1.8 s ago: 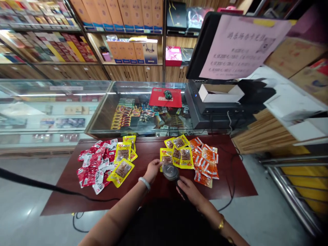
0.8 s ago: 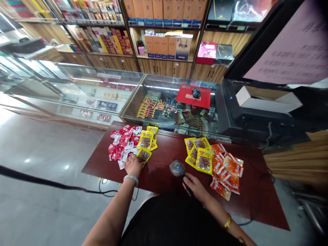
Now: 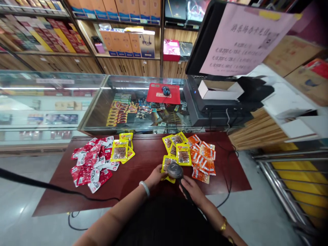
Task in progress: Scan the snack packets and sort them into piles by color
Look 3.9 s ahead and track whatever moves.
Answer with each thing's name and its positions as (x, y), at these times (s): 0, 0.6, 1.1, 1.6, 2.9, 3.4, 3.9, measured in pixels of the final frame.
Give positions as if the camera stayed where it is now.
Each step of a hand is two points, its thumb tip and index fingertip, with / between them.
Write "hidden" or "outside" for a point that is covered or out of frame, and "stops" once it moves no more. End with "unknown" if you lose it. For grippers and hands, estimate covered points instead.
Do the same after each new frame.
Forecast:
handheld barcode scanner: (175, 172) (171, 170) (167, 169) (164, 171) (175, 167) (161, 165) (162, 164)
yellow snack packet: (169, 167) (170, 177) stops
yellow snack packet: (119, 151) (119, 151) (121, 151) hidden (178, 169) stops
left hand: (170, 173)/(168, 167) (157, 168)/(156, 164) (120, 154)/(113, 155) unknown
right hand: (181, 179)/(178, 180) (175, 176)/(173, 178) (171, 176)/(169, 178) (170, 180)/(167, 180) (180, 175)/(178, 177) (167, 171)/(166, 174) (167, 169)/(167, 173)

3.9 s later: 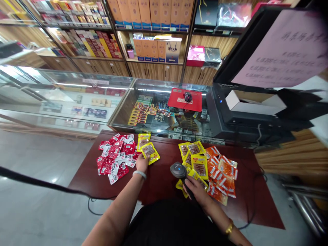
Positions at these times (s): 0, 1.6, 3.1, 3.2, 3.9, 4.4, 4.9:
handheld barcode scanner: (179, 172) (183, 161) (189, 169) (192, 169) (165, 175) (128, 165) (138, 163)
yellow snack packet: (143, 140) (144, 140) (184, 158) (187, 159) (185, 166) stops
right hand: (184, 179)/(183, 182) (188, 168)/(187, 173) (197, 177)/(194, 182) (199, 178)/(196, 182) (170, 183)/(168, 186) (132, 171)/(133, 176) (141, 168)/(143, 174)

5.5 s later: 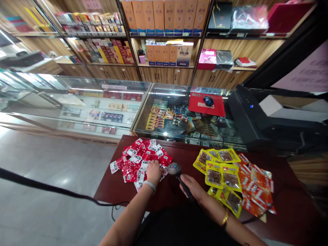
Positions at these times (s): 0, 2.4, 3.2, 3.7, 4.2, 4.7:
handheld barcode scanner: (175, 170) (188, 165) (186, 166) (189, 168) (192, 170) (191, 169)
red and white snack packet: (163, 171) (189, 152) stops
red and white snack packet: hidden (183, 168) (197, 162) stops
red and white snack packet: hidden hidden (174, 163) (174, 162) (181, 159) (210, 170)
left hand: (162, 169)/(159, 165) (184, 170)/(181, 166) (169, 168)/(174, 161) (169, 168)/(169, 159) (170, 159)/(170, 159) (176, 162)/(178, 158)
right hand: (181, 175)/(180, 181) (194, 172)/(190, 176) (192, 173)/(188, 176) (195, 175)/(190, 178) (198, 178)/(194, 181) (197, 177)/(191, 179)

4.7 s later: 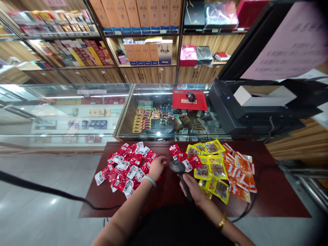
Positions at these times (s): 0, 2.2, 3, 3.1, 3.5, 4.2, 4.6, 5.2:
handheld barcode scanner: (178, 167) (180, 167) (175, 168) (176, 169) (175, 171) (176, 173) stops
red and white snack packet: hidden (171, 163) (193, 170) (193, 170) (193, 170) (193, 170) hidden hidden
red and white snack packet: hidden hidden (148, 168) (148, 168) (156, 167) (168, 166) (186, 170) (186, 170)
red and white snack packet: hidden hidden (153, 181) (153, 181) (157, 187) (164, 197) (164, 197) (162, 169)
left hand: (165, 162)/(166, 158) (174, 165)/(173, 159) (151, 171)/(147, 164) (150, 173)/(146, 164) (157, 169)/(154, 166) (173, 169)/(171, 163) (163, 190)/(165, 177) (162, 174)/(160, 171)
right hand: (183, 174)/(179, 177) (186, 175)/(183, 179) (181, 176)/(178, 180) (182, 176)/(179, 180) (181, 177)/(178, 182) (182, 180)/(180, 184) stops

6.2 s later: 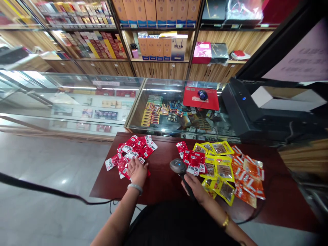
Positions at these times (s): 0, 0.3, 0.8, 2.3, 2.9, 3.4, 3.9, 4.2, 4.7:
red and white snack packet: (145, 172) (143, 168) (206, 172) stops
red and white snack packet: (152, 147) (152, 147) (152, 147) (152, 147) (158, 148) (174, 149) (197, 156) stops
red and white snack packet: hidden hidden hidden hidden hidden (146, 164) (145, 164) (148, 164) (172, 160)
left hand: (146, 163)/(138, 157) (152, 170)/(142, 161) (155, 173)/(150, 167) (180, 157)/(176, 148) (158, 152)/(155, 151) (170, 151)/(170, 152) (161, 154)/(157, 151) (152, 159)/(145, 156) (172, 163)/(169, 160)

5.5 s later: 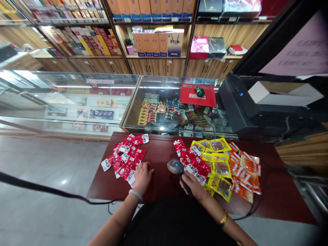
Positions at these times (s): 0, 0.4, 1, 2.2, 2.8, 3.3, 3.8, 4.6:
handheld barcode scanner: (176, 167) (170, 170) (173, 170) (182, 166) (178, 169) (179, 170) (174, 169) (164, 155)
red and white snack packet: (134, 178) (143, 171) (160, 172) (160, 172) (164, 167) (174, 163) (205, 165) (205, 165)
red and white snack packet: hidden (135, 173) (155, 162) (175, 164) (193, 161) stops
red and white snack packet: (142, 139) (142, 139) (142, 139) (142, 139) (142, 139) (142, 139) (142, 139) (150, 142)
left hand: (152, 170)/(149, 163) (153, 184)/(148, 170) (157, 168)/(150, 164) (174, 167)/(176, 159) (163, 171)/(160, 167) (174, 166)/(174, 161) (158, 150)/(158, 146) (150, 142)/(148, 142)
right hand: (182, 174)/(181, 179) (176, 178)/(175, 181) (179, 179)/(178, 182) (189, 174)/(186, 177) (184, 177)/(183, 182) (186, 179)/(184, 183) (181, 176)/(181, 180) (169, 161)/(169, 165)

